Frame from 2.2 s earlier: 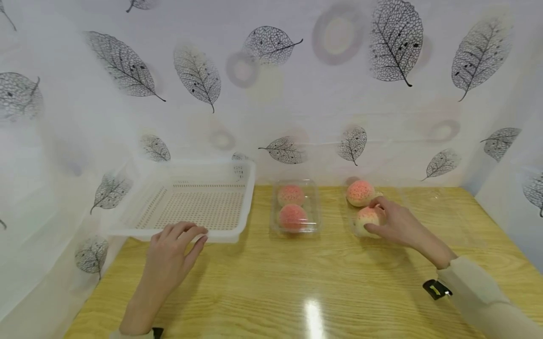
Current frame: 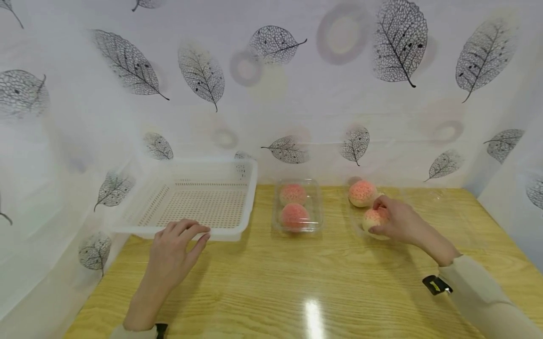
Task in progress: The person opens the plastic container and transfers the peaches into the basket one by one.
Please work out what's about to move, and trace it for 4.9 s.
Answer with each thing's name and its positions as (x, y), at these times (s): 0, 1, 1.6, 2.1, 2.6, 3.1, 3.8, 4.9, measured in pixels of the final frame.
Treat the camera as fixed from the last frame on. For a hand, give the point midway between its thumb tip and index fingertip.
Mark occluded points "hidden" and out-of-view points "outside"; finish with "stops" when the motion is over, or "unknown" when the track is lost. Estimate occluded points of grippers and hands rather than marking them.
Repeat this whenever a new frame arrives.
yellow and pink peach: (376, 222) (377, 220) (378, 215) (373, 211) (366, 210) (355, 210) (341, 212) (326, 216)
right hand: (370, 221) (370, 219) (371, 213) (368, 209) (361, 209) (349, 209) (335, 212) (318, 218)

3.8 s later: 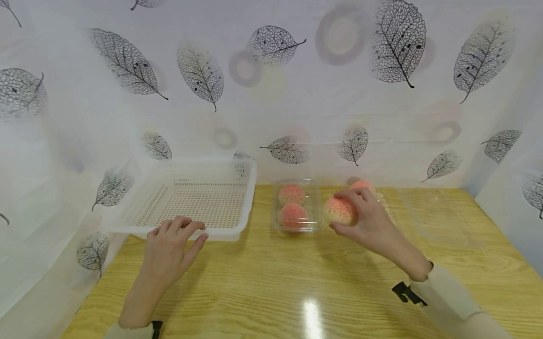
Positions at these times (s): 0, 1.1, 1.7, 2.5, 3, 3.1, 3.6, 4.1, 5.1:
yellow and pink peach: (340, 212) (325, 216) (313, 217) (297, 218) (290, 217) (289, 217) (282, 215) (274, 213) (260, 207)
right hand: (333, 212) (317, 218) (307, 217) (292, 217) (284, 218) (282, 218) (274, 217) (267, 216) (252, 208)

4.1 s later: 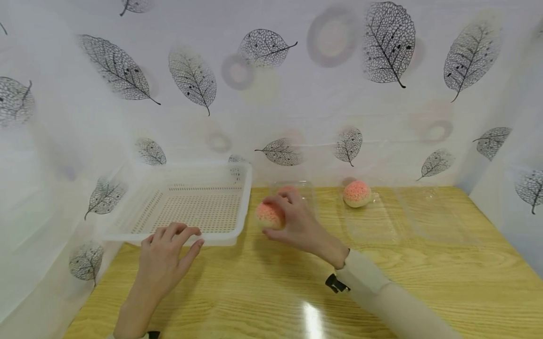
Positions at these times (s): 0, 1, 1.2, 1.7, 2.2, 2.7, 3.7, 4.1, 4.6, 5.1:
yellow and pink peach: (270, 216) (255, 210) (250, 208) (241, 205) (229, 203) (222, 206) (216, 217) (217, 219) stops
right hand: (263, 219) (247, 212) (243, 210) (233, 206) (221, 206) (214, 210) (210, 221) (209, 222) (212, 225) (213, 225)

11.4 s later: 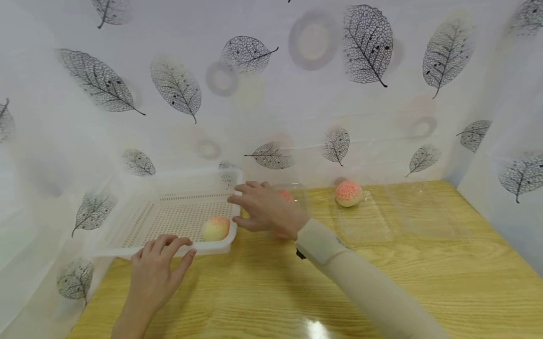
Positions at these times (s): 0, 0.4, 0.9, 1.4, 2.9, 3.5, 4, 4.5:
left hand: (191, 250) (191, 249) (191, 249) (191, 249) (190, 250) (191, 250) (190, 251) (178, 252)
right hand: (230, 210) (238, 209) (246, 209) (257, 206) (291, 199) (311, 194) (331, 190) (340, 189)

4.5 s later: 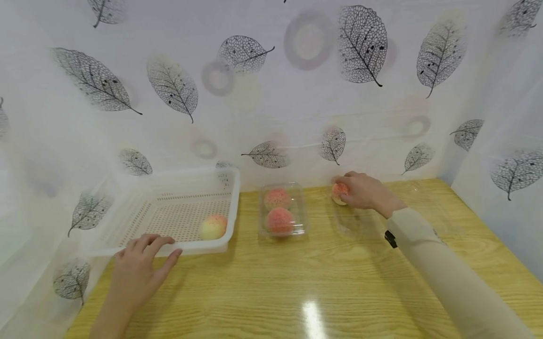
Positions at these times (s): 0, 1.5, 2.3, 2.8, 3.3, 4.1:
yellow and pink peach: (344, 193) (353, 205) stops
right hand: (336, 188) (347, 206) stops

